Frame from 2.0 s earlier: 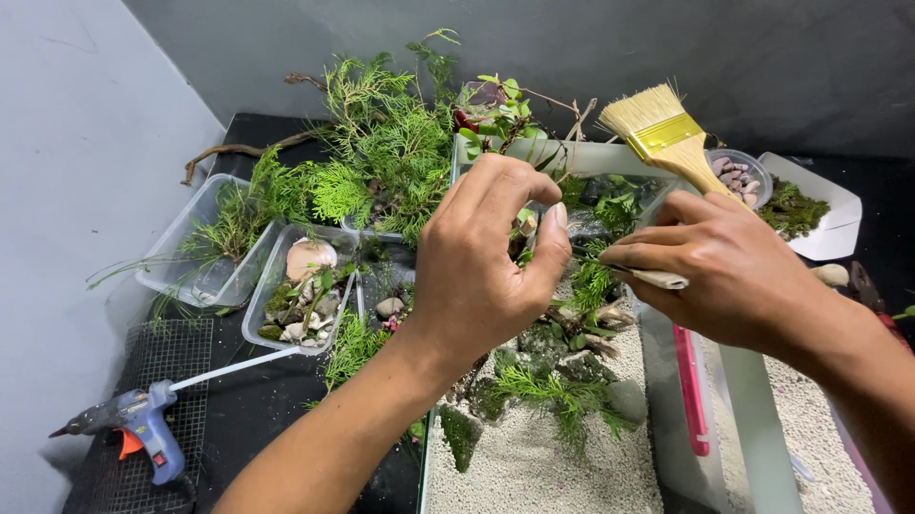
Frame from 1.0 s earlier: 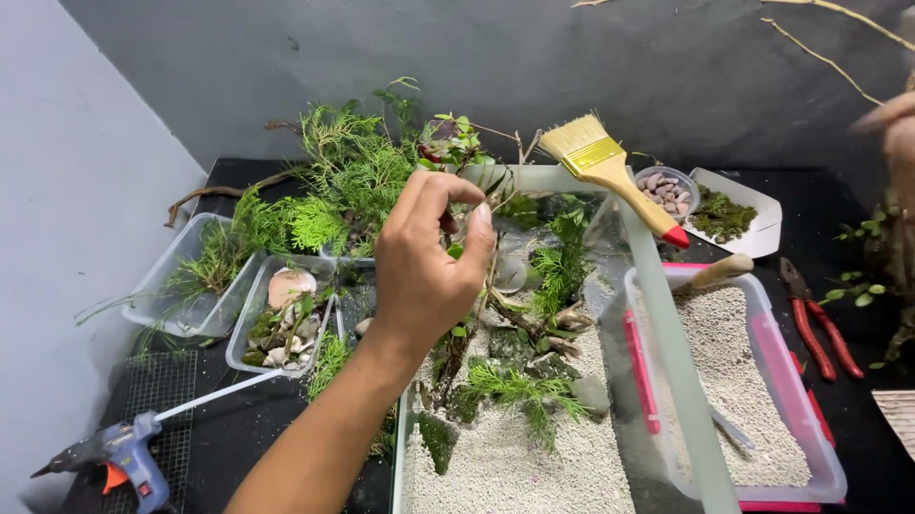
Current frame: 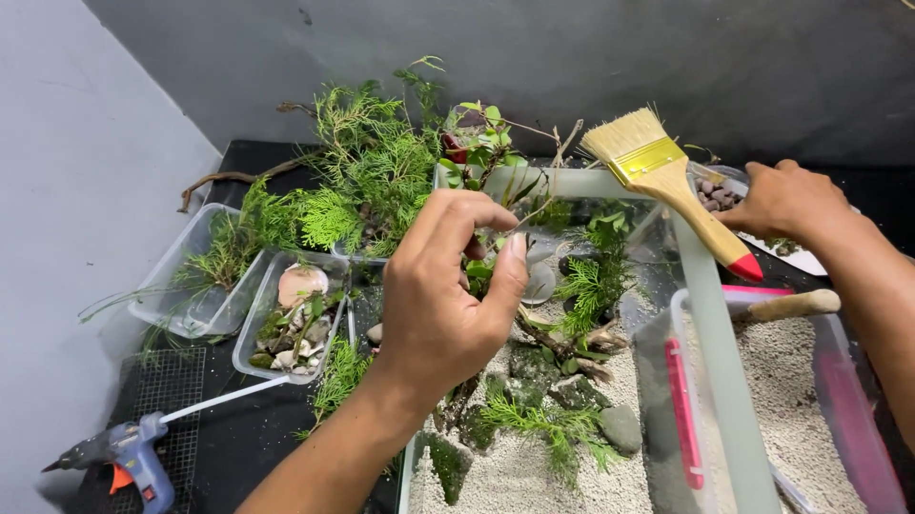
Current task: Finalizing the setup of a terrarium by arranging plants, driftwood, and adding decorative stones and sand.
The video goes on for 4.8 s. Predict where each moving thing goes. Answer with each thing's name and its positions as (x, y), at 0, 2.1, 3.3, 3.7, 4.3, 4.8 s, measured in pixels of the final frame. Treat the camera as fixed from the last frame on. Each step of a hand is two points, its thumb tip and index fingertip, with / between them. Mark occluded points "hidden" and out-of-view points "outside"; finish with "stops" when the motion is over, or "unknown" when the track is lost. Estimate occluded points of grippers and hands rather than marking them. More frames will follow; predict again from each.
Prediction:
long metal tweezers: hidden outside outside (836, 160) (819, 203) (903, 335)
round plastic cup of brown pebbles: (719, 197) (787, 431) stops
round plastic cup of white pebbles: hidden (742, 239) (865, 136) hidden (516, 324) (529, 359)
left hand: (517, 246)/(513, 232) (524, 244)/(521, 237) (534, 252)/(528, 244) (530, 278)/(535, 241) (443, 282)/(532, 271) (489, 300)/(541, 304)
right hand: (705, 215)/(748, 181) outside (879, 135)/(877, 142) (770, 188)/(749, 207) (764, 212)/(688, 196) outside

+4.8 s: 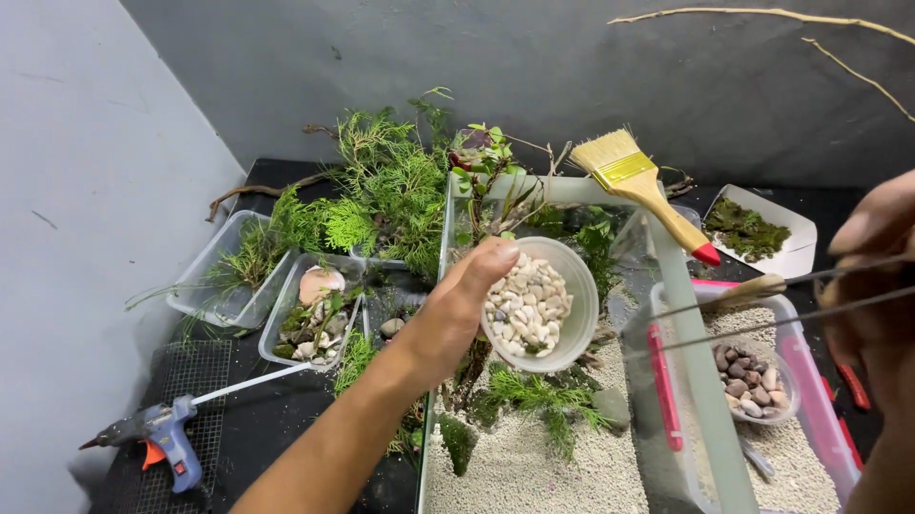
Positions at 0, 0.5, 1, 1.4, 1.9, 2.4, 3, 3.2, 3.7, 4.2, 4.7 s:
long metal tweezers: (829, 288) (765, 289) (725, 295) (701, 312) (667, 330) (670, 313) (698, 219) (655, 193) (551, 218) (559, 226) (723, 311)
round plastic cup of white pebbles: (538, 304) (537, 336) (532, 351) (521, 368) (517, 369) (515, 370) (510, 380) (510, 380) (507, 377) (510, 374) (515, 365)
left hand: (509, 249)/(546, 269) (545, 285)/(551, 292) (528, 307)/(530, 326) (486, 314)/(513, 335) (486, 319)/(509, 336) (489, 321)/(508, 335) (483, 328)/(492, 351) (484, 326)/(492, 350) (493, 321)/(499, 340) (490, 323)/(498, 340) (478, 312)/(501, 335)
right hand: outside/(857, 242) (803, 269)/(758, 271) (688, 321)/(669, 301) (668, 339)/(671, 310) (636, 353)/(632, 329) (640, 330)/(634, 316) (698, 204)/(702, 213) (627, 209)/(645, 193) (546, 236)/(567, 223) (553, 245)/(570, 231) (737, 297)/(706, 302)

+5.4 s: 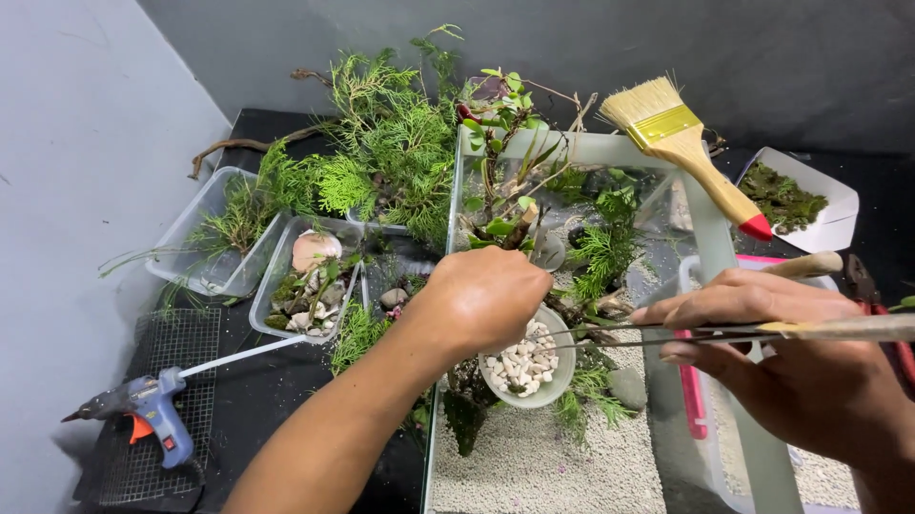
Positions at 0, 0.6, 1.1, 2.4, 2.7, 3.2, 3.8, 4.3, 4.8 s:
long metal tweezers: (715, 334) (718, 324) (711, 177) (607, 202) (606, 209) (601, 211) (592, 215) (766, 220) (711, 321)
right hand: (670, 348)/(649, 317) (692, 340)/(684, 309) (670, 204)/(694, 180) (584, 223)/(614, 211) (587, 225)/(604, 218) (581, 227)/(596, 219) (590, 221)/(590, 220) (776, 184)/(785, 209) (698, 318)/(699, 319)

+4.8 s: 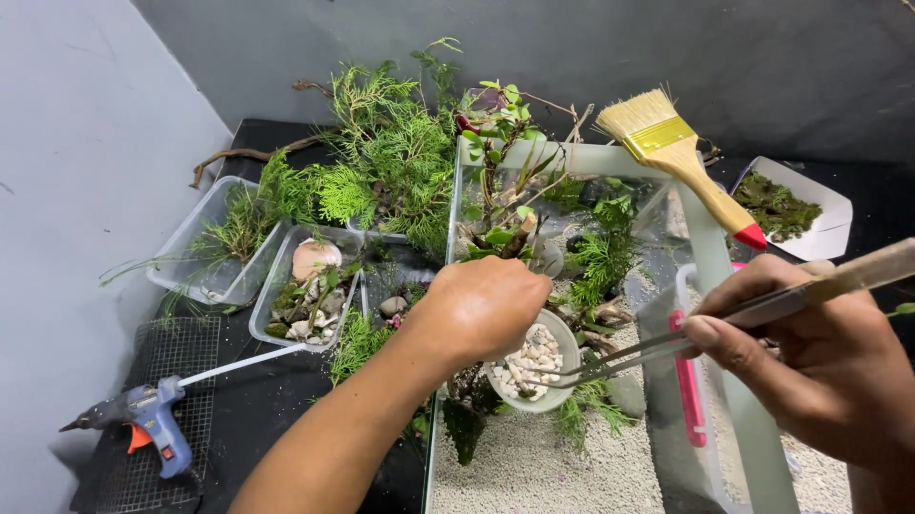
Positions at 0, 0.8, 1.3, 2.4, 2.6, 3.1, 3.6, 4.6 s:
long metal tweezers: (708, 328) (683, 340) (756, 301) (604, 204) (602, 204) (598, 212) stops
left hand: (490, 299)/(514, 320) (491, 307)/(515, 323) (492, 309)/(505, 331) (506, 317)/(511, 330) stops
right hand: (696, 325)/(696, 326) (648, 351)/(662, 355) (747, 284)/(743, 301) (595, 201)/(607, 206) (592, 203)/(606, 208) (589, 212)/(603, 216) stops

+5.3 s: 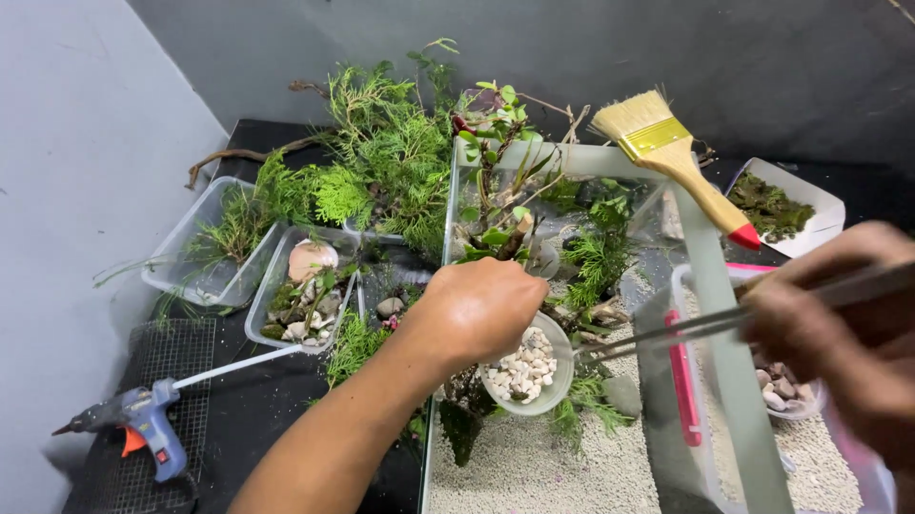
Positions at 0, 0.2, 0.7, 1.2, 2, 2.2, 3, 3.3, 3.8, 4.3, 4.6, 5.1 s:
long metal tweezers: (751, 314) (713, 340) (705, 331) (762, 264) (572, 223) (564, 226) (567, 231) (562, 234) (586, 226) (762, 329) (729, 338) (683, 328)
right hand: (763, 281)/(760, 296) (684, 354)/(687, 343) (672, 338)/(682, 339) (778, 241)/(775, 254) (565, 235)/(573, 234) (556, 239)/(565, 236) (558, 245)/(561, 235) (558, 245)/(564, 240) (576, 242)/(585, 236) (750, 321)/(748, 312) (689, 353)/(687, 338) (654, 338)/(661, 333)

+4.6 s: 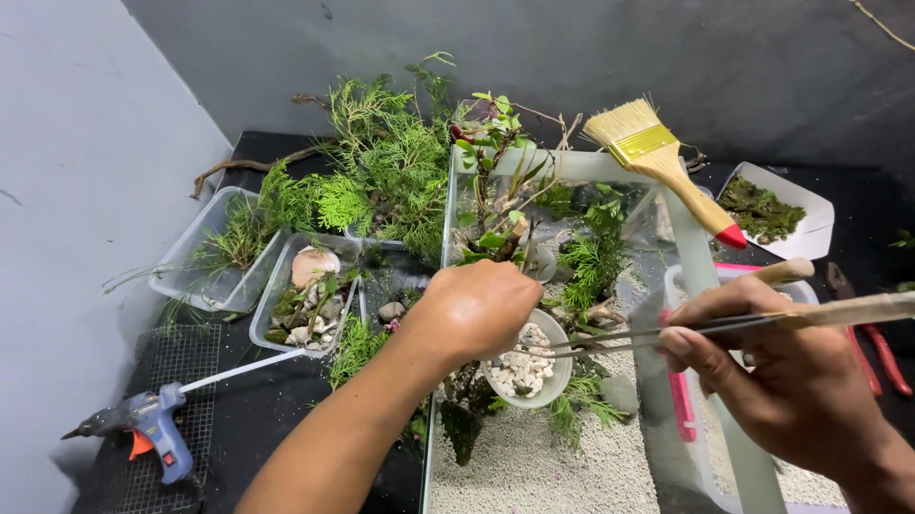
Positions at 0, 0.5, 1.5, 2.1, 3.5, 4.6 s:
long metal tweezers: (715, 328) (671, 321) (681, 296) (736, 240) (619, 208) (693, 312)
right hand: (677, 344)/(676, 330) (644, 330)/(650, 326) (651, 303)/(657, 311) (753, 208)/(750, 232) (596, 224)/(615, 235) (651, 307)/(669, 320)

